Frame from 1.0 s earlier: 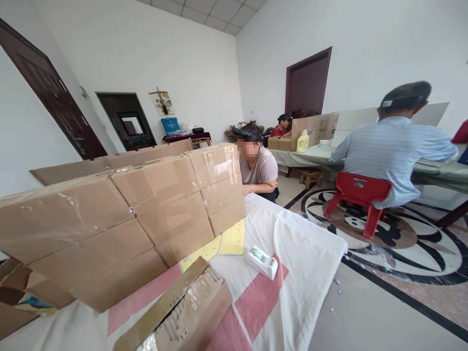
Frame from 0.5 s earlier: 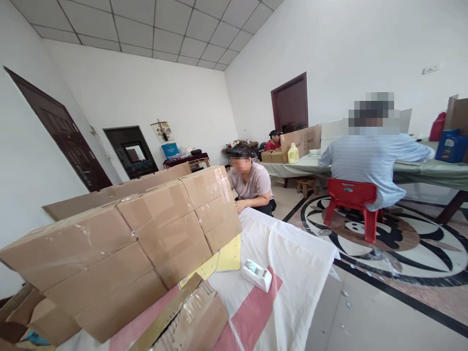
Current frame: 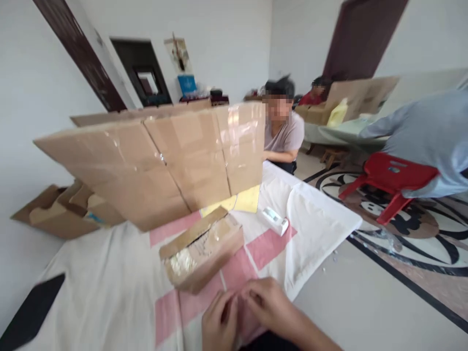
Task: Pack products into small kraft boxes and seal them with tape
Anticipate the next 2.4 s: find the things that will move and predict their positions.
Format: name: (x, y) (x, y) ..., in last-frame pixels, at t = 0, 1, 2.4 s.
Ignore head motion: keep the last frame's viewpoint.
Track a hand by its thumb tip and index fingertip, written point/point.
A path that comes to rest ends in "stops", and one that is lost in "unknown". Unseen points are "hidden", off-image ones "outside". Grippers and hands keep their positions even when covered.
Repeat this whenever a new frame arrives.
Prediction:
right hand: (243, 297)/(241, 304) (213, 222)/(214, 226) (214, 231)/(209, 223)

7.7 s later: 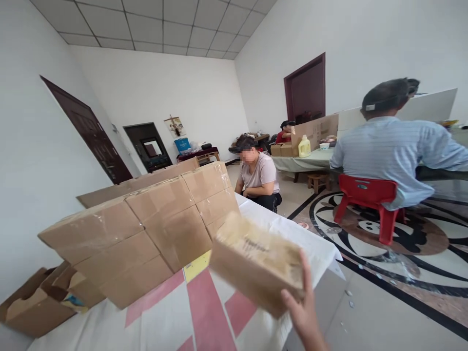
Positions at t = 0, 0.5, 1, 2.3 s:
small kraft box with tape remnants: (256, 261) (252, 214) (232, 215) hidden
right hand: (279, 285)/(295, 251) (259, 220)/(269, 205) (209, 272)/(211, 269) (54, 319)/(74, 294)

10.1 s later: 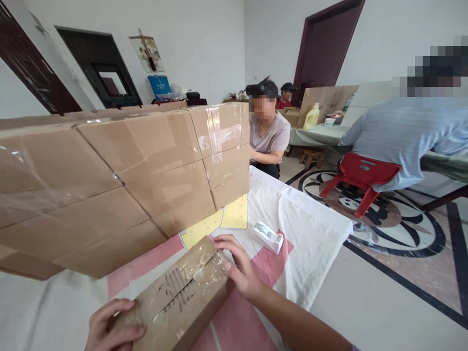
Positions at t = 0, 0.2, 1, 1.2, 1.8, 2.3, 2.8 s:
small kraft box with black print: (179, 297) (179, 302) (177, 307) (178, 306) (179, 307) (179, 306) (174, 311)
right hand: (225, 265)/(214, 248) (232, 247)/(223, 244) (256, 227)/(251, 223) (256, 226)/(252, 223) (270, 221)/(273, 233) (265, 238)/(273, 236) (265, 239)/(270, 236)

